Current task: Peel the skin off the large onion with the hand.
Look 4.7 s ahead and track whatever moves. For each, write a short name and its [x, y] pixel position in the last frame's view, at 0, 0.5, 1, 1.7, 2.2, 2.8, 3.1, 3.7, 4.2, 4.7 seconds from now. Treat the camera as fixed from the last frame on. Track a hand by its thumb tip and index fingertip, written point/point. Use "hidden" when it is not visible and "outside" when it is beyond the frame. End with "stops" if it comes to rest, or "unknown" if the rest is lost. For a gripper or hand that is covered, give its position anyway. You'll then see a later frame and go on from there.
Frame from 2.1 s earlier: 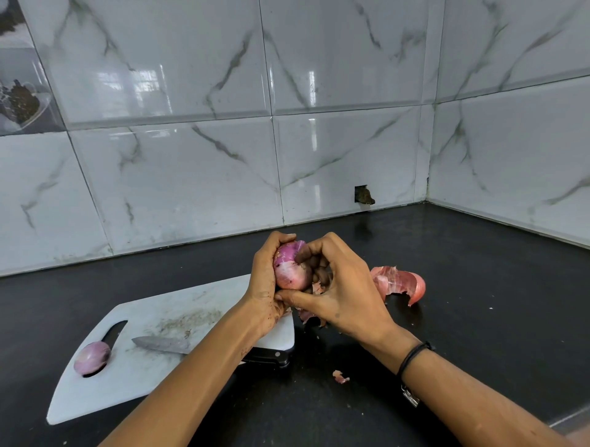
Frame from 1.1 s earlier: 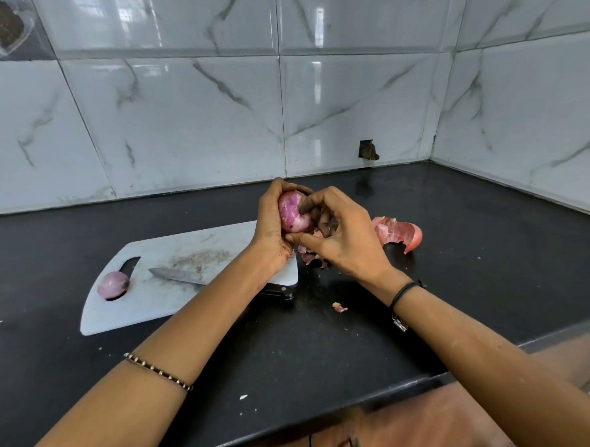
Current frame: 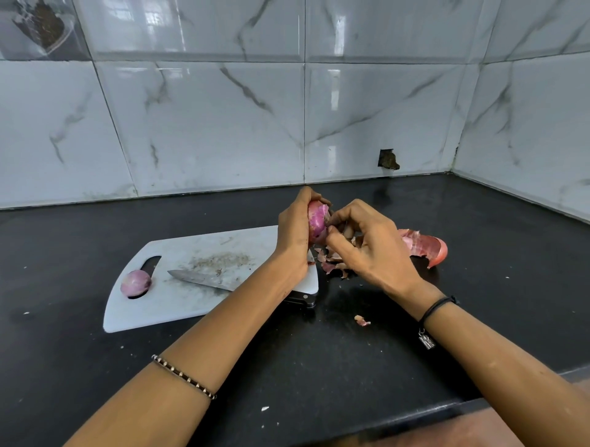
left hand: [318, 197]/[328, 205] [309, 189]/[320, 205] [306, 190]/[312, 204] [310, 192]/[323, 213] [324, 198]/[335, 218] [324, 198]/[329, 210] [318, 196]/[327, 211] [308, 189]/[325, 205] [309, 188]/[324, 206] [317, 189]/[323, 205]
right hand: [327, 230]/[329, 229] [330, 236]/[336, 239] [353, 221]/[360, 234] [344, 226]/[343, 219] [310, 247]/[334, 218] [308, 249]/[335, 235] [320, 229]/[330, 218] [323, 241]/[327, 241] [348, 220]/[355, 238] [313, 241]/[327, 217]

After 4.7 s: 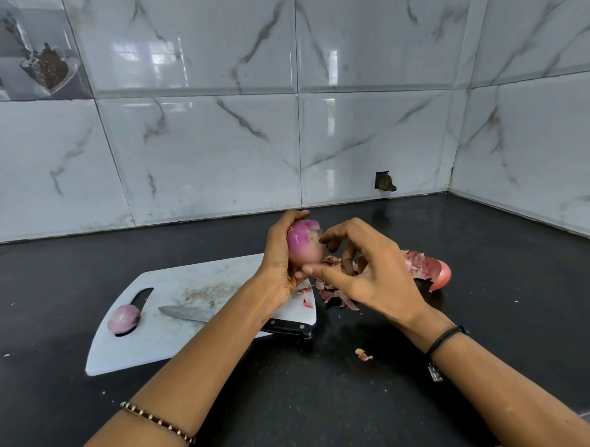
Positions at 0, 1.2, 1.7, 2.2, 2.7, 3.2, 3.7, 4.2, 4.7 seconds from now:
large red onion: [305, 243] [314, 251] [314, 249] [317, 253] [309, 245] [297, 241] [306, 245] [295, 241] [307, 241]
left hand: [312, 214]/[318, 230] [323, 220]/[331, 243] [325, 222]/[334, 240] [325, 225]/[329, 248] [310, 219]/[326, 236] [288, 217]/[310, 236] [296, 220]/[318, 232] [286, 218]/[310, 233] [304, 217]/[320, 230]
right hand: [308, 268]/[322, 243] [303, 281]/[319, 248] [302, 277]/[328, 252] [304, 277]/[324, 263] [307, 267]/[320, 246] [320, 249]/[319, 243] [322, 253]/[322, 250] [326, 260]/[338, 259] [302, 273]/[321, 244]

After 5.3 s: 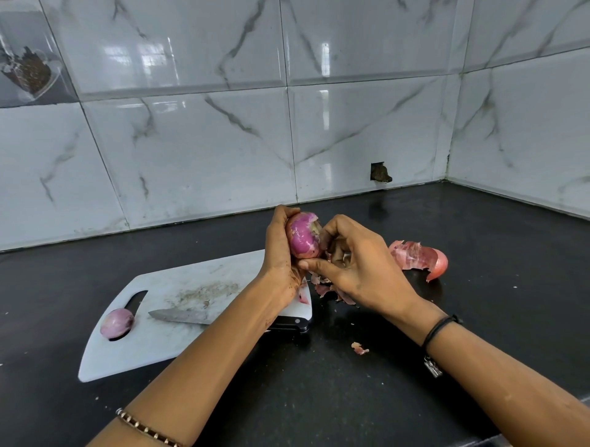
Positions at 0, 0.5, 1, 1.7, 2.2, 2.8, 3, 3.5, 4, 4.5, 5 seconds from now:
large red onion: [304, 236] [306, 236] [304, 233] [308, 233] [297, 230] [306, 232] [317, 230] [320, 224] [322, 225] [322, 224] [316, 225]
left hand: [300, 209]/[314, 222] [301, 210]/[314, 223] [302, 203]/[319, 215] [308, 205]/[319, 227] [294, 201]/[309, 222] [305, 205]/[324, 226] [315, 206]/[335, 229] [318, 202]/[332, 223] [320, 204]/[343, 222] [316, 202]/[341, 218] [314, 204]/[326, 219]
right hand: [298, 264]/[322, 245] [302, 264]/[327, 233] [307, 251]/[327, 228] [304, 265]/[316, 253] [330, 239]/[342, 247] [313, 240]/[323, 230] [312, 247]/[328, 228] [319, 242]/[324, 235] [314, 238]/[336, 218] [317, 237]/[331, 225] [328, 232]/[328, 220]

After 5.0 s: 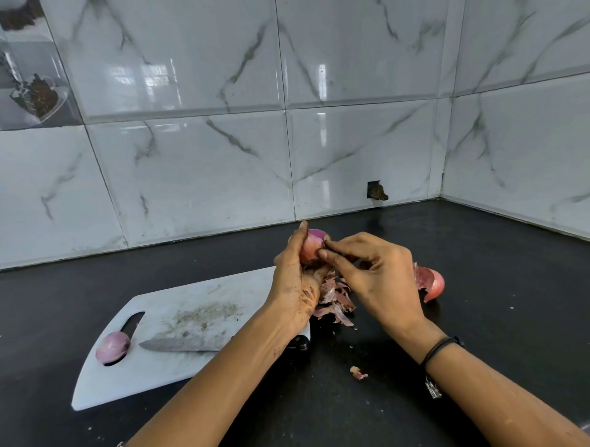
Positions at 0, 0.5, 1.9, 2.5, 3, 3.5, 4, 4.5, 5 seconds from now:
large red onion: [313, 246] [315, 246] [304, 247] [310, 255] [307, 257] [307, 254] [310, 256] [306, 252] [303, 254]
left hand: [312, 226]/[323, 239] [328, 230]/[313, 242] [290, 217]/[312, 244] [315, 225]/[327, 264] [309, 230]/[320, 260] [310, 229]/[328, 263] [311, 229]/[324, 268] [305, 225]/[320, 258] [303, 227]/[317, 260]
right hand: [326, 253]/[326, 241] [329, 258]/[335, 255] [335, 250]/[333, 243] [302, 277]/[326, 260] [295, 286]/[325, 248] [293, 284]/[330, 244] [293, 282]/[323, 259] [298, 276]/[328, 246] [296, 278]/[325, 245]

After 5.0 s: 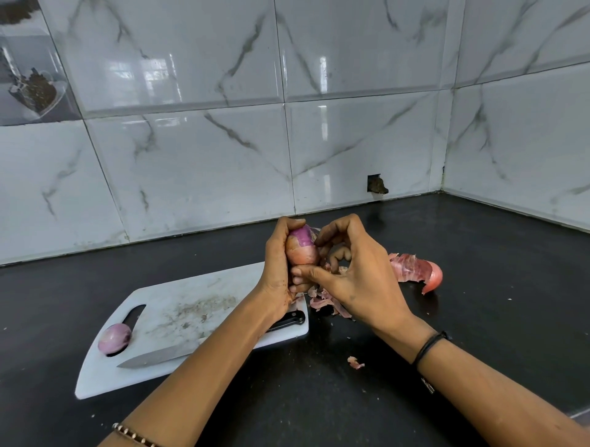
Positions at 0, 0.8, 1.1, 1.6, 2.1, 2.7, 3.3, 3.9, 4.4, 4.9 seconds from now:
large red onion: [301, 246] [303, 244] [301, 244] [298, 241] [297, 240] [303, 243] [291, 240] [299, 241] [309, 260] [310, 257]
left hand: [301, 220]/[315, 252] [301, 219]/[316, 246] [296, 217]/[310, 244] [290, 215]/[304, 233] [292, 211]/[312, 240] [298, 211]/[319, 250] [280, 216]/[306, 251] [298, 214]/[308, 246] [309, 229]/[310, 263] [308, 235]/[309, 269]
right hand: [294, 270]/[322, 238] [296, 269]/[321, 246] [293, 268]/[315, 242] [309, 252]/[306, 249] [317, 246]/[314, 241] [311, 262]/[320, 265] [333, 249]/[349, 253] [330, 237]/[332, 244] [299, 281]/[306, 247] [299, 278]/[315, 262]

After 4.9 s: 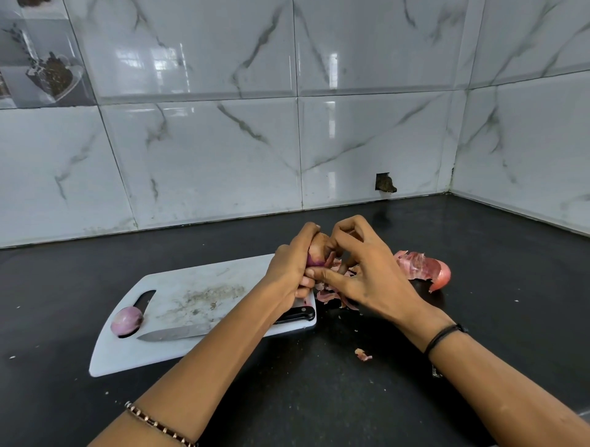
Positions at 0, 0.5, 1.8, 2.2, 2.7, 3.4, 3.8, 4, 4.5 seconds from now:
large red onion: [320, 251] [316, 246] [312, 240] [310, 239] [316, 239] [318, 243] [314, 242] [318, 238] [319, 240]
left hand: [318, 228]/[318, 262] [332, 217]/[329, 248] [307, 209]/[317, 232] [307, 209]/[316, 236] [317, 212]/[330, 232] [321, 215]/[327, 230] stops
right hand: [309, 270]/[325, 256] [319, 253]/[329, 243] [333, 242]/[337, 242] [316, 255]/[327, 232] [306, 268]/[338, 229] [303, 274]/[328, 236] [303, 270]/[333, 240] [305, 268]/[337, 233] [307, 267]/[335, 236]

